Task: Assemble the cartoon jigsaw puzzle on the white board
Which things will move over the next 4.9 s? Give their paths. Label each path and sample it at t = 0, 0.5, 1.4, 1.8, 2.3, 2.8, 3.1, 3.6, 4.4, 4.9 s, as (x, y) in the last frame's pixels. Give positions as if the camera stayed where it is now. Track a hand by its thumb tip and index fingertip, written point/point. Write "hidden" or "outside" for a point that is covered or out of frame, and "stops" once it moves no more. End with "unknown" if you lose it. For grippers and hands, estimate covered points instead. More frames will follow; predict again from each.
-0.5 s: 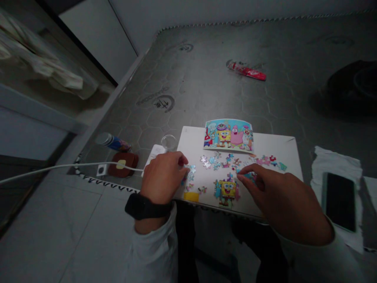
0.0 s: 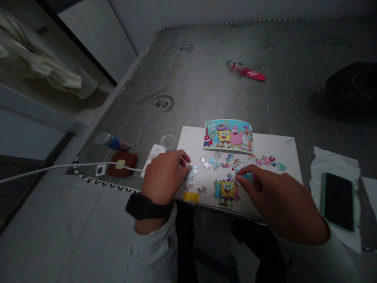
left hand: (185, 168)/(188, 164) (186, 165)/(189, 161) (191, 161)/(191, 160) (194, 159)/(195, 158) (194, 160)/(197, 158) (199, 156)/(199, 158) (200, 156)/(202, 160) stops
right hand: (239, 177)/(241, 176) (250, 173)/(251, 172) (280, 167)/(280, 167) (287, 168)/(287, 168) (287, 168)/(287, 168) (287, 169)/(288, 169) (280, 169)/(279, 168) (285, 168)/(284, 168) (289, 168)/(291, 170) (289, 168)/(289, 170)

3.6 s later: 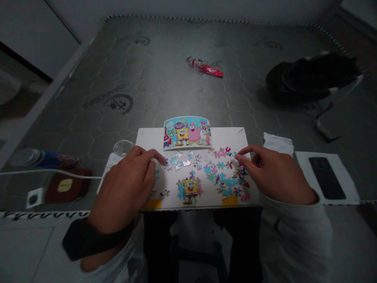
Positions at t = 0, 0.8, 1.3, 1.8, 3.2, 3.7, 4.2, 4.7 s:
left hand: (153, 160)/(163, 163) (152, 160)/(163, 164) (153, 161)/(162, 164) (155, 161)/(163, 164) (148, 159)/(147, 162) (137, 163)/(139, 163) (137, 171)/(143, 166) (145, 172)/(151, 167)
right hand: (237, 157)/(238, 157) (240, 156)/(243, 157) (240, 157)/(242, 158) (238, 157)/(241, 158) (232, 159)/(236, 160) (227, 161)/(233, 161) stops

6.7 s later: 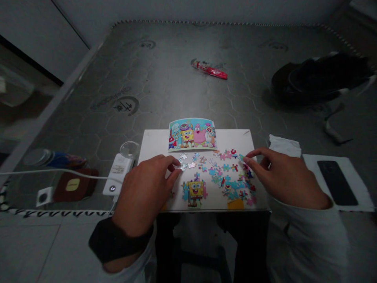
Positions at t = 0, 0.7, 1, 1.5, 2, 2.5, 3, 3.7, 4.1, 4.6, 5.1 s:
small dark blue and red jigsaw piece: (252, 188) (252, 188) (252, 188) (252, 188) (252, 188) (252, 188) (252, 188) (249, 184) (247, 182) (251, 179) (252, 185)
left hand: (176, 169)/(176, 167) (176, 171)/(177, 169) (179, 174)/(180, 174) (189, 183)/(184, 185) (189, 186)/(181, 191) (185, 186)/(178, 191) (181, 185)/(175, 191) (181, 185)/(174, 190) (179, 186)/(171, 191) stops
right hand: (245, 159)/(246, 160) (246, 159)/(248, 160) (249, 159)/(251, 159) (253, 158)/(253, 159) (250, 159)/(252, 160) (248, 159)/(250, 161) (250, 159)/(251, 160) (248, 182)/(254, 179) (248, 182)/(251, 180) (251, 179)/(255, 178) (259, 199)/(266, 196)

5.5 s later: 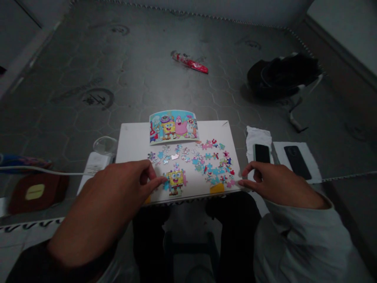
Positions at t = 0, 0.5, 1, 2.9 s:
left hand: (158, 177)/(147, 183) (151, 178)/(139, 186) (149, 178)/(137, 185) (137, 178)/(126, 186)
right hand: (240, 180)/(245, 177) (238, 178)/(244, 177) (229, 171)/(234, 170) unknown

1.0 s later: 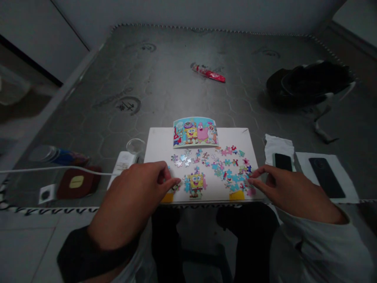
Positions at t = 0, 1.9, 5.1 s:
left hand: (174, 178)/(163, 184) (163, 177)/(154, 183) (169, 174)/(167, 173)

